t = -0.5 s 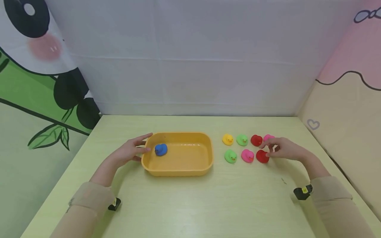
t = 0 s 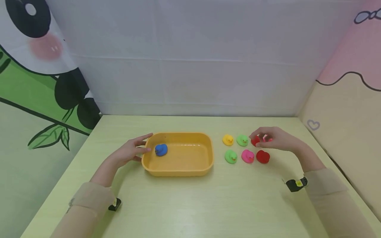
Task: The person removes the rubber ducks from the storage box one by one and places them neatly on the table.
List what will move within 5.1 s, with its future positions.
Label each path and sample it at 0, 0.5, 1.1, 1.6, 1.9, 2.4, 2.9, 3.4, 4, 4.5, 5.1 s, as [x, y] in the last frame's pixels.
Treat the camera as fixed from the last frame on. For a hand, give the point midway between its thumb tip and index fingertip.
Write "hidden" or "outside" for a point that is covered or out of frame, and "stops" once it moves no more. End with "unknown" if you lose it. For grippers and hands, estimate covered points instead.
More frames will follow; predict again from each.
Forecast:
blue rubber duck: [161, 150] [161, 150] [161, 150] [161, 150] [161, 150] [161, 150] [160, 151] [160, 150] [162, 151] [168, 149] [187, 141]
right hand: [248, 142] [229, 133] [199, 129] [176, 129] [165, 136] [157, 145] [154, 147] [152, 147] [154, 147] [162, 147] [182, 140]

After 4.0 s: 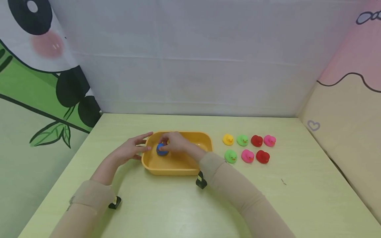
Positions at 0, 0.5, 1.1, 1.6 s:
blue rubber duck: [163, 149] [168, 148] [187, 140] [211, 131]
right hand: [154, 146] [162, 146] [182, 139] [208, 130]

